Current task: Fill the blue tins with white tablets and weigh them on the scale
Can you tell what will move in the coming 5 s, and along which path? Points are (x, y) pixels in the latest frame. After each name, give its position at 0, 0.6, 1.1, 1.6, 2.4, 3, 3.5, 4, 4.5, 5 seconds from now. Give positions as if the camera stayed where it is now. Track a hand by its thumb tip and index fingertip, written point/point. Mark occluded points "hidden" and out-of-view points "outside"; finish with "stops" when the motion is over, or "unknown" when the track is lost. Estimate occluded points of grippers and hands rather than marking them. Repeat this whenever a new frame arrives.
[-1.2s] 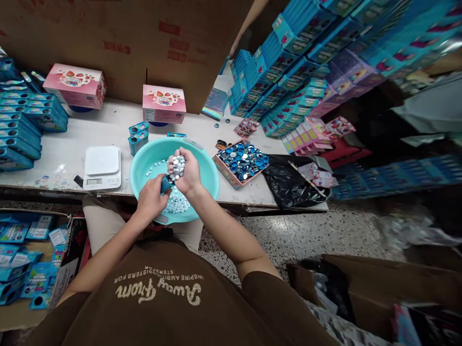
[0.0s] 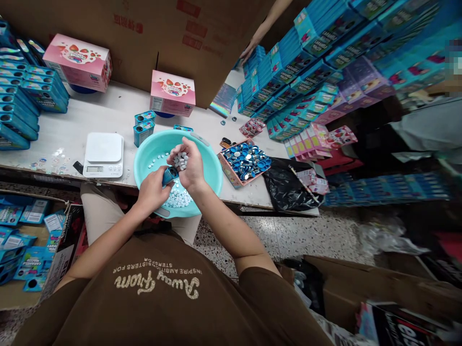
blue tin: (170, 175) (170, 175) (168, 169) (133, 146) (135, 124) (136, 114) stops
turquoise plastic basin: (178, 173) (178, 173) (178, 173) (178, 173) (180, 174) (186, 175) (192, 166) (204, 176) (194, 180) (196, 177)
left hand: (171, 182)/(169, 169) (173, 182)/(170, 169) (169, 177)/(163, 165) (141, 152)/(124, 141) unknown
right hand: (182, 137)/(177, 151) (187, 132)/(179, 152) (211, 130)/(200, 146) (189, 175)/(188, 178) (206, 192)/(200, 200) (218, 185)/(216, 184) (228, 183)/(225, 179) (213, 179)/(217, 169) (179, 189)/(184, 190) (165, 180)/(163, 183)

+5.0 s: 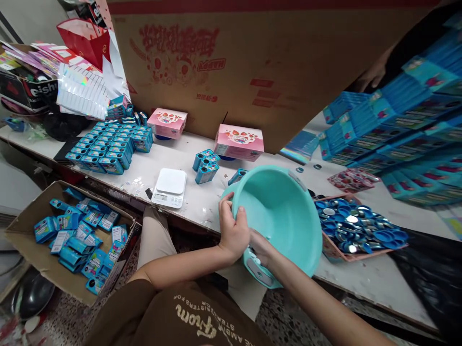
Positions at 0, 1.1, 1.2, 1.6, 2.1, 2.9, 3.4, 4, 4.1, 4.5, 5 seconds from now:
blue tin: hidden hidden hidden (90, 246) (156, 189) (267, 215) (266, 213) (262, 213) (261, 210) stops
turquoise plastic basin: (271, 226) (257, 215) stops
handful of white tablets: hidden (259, 226) (262, 220) (269, 212) (293, 205) (311, 203) (301, 200) (292, 204) (294, 203) (292, 202) (290, 202)
left hand: (238, 208)/(237, 201) (88, 240)/(86, 237) (97, 250)/(94, 245) (93, 240)/(90, 239) (166, 191)/(151, 175) (273, 223)/(272, 209) (275, 222)/(271, 207) (271, 220)/(269, 206) (270, 220)/(267, 205) (268, 218)/(265, 205) (268, 219)/(264, 205)
right hand: (229, 220)/(226, 222) (254, 206)/(256, 219) (258, 202)/(259, 213) (271, 195)/(271, 202) (296, 184)/(297, 196) (331, 176)/(314, 191) (324, 173)/(304, 187) (316, 174)/(300, 190) (313, 174)/(300, 190) (308, 174)/(297, 190) (306, 175)/(295, 191)

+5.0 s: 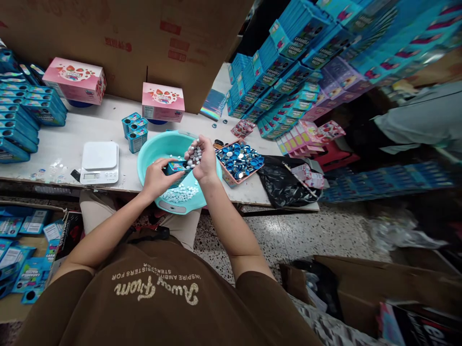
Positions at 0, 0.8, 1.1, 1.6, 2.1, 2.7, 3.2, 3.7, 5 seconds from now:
blue tin: (176, 167) (179, 168) (179, 168) (180, 170) (181, 170) (181, 170) (183, 169) (150, 157) (155, 161)
left hand: (184, 173)/(180, 162) (185, 173)/(182, 161) (184, 172)/(180, 161) (185, 174)/(181, 162) (186, 177)/(183, 164) (187, 176)/(181, 163) (188, 176)/(183, 164) (153, 159)/(146, 148) (157, 167)/(152, 155)
right hand: (200, 129)/(197, 144) (194, 136)/(190, 146) (198, 135)/(193, 149) (201, 135)/(202, 155) (201, 142)/(193, 151) (197, 136)/(184, 148) (202, 133)/(192, 145) (180, 174)/(179, 168) (163, 167)/(167, 175)

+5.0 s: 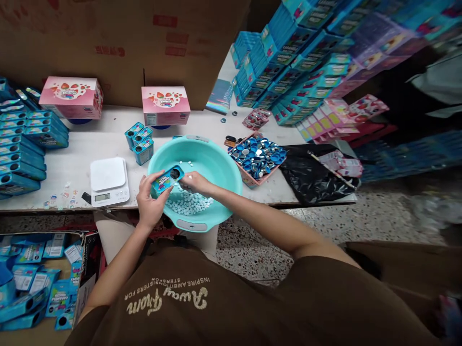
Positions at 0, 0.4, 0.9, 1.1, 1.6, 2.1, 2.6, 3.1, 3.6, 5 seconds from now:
blue tin: (167, 180) (183, 189) (190, 193) (188, 191) (189, 192) (187, 189) (186, 189) (185, 188) (149, 185) (146, 163)
handful of white tablets: hidden (217, 169) (208, 173) (207, 174) (204, 177) (203, 178) (201, 170) hidden hidden hidden
left hand: (170, 186)/(163, 174) (188, 193)/(181, 181) (196, 198)/(191, 184) (196, 197)/(191, 183) (196, 198)/(191, 185) (196, 196)/(190, 183) (194, 194)/(188, 181) (192, 193)/(186, 180) (149, 190)/(134, 178) (163, 193)/(159, 189)
right hand: (175, 181)/(181, 188) (214, 151)/(211, 159) (211, 155)/(204, 164) (210, 157)/(201, 165) (209, 156)/(201, 170) (210, 155)/(202, 169) (210, 155)/(200, 168) (190, 180)/(189, 176) (214, 168)/(202, 168) (214, 188)/(213, 186)

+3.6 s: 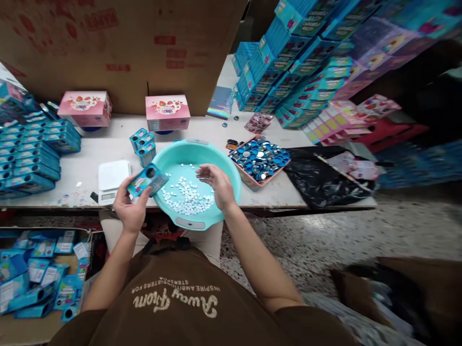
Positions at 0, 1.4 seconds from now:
blue tin: (147, 182) (147, 163)
left hand: (147, 185)/(134, 175) (163, 192)/(159, 188)
right hand: (209, 167)/(198, 168) (212, 188)/(212, 186)

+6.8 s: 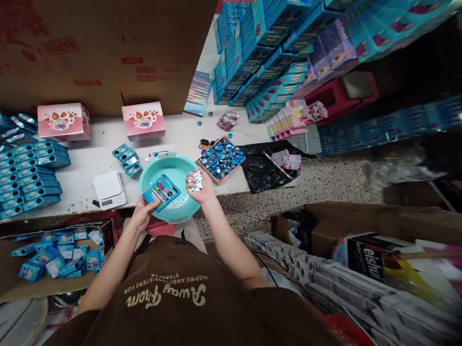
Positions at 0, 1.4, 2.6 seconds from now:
blue tin: (161, 192) (168, 190) (172, 187)
left hand: (159, 200)/(153, 191) (172, 198)/(165, 188) (175, 198)/(167, 190)
right hand: (195, 169)/(197, 172) (210, 161)/(198, 174) (217, 165)/(192, 182)

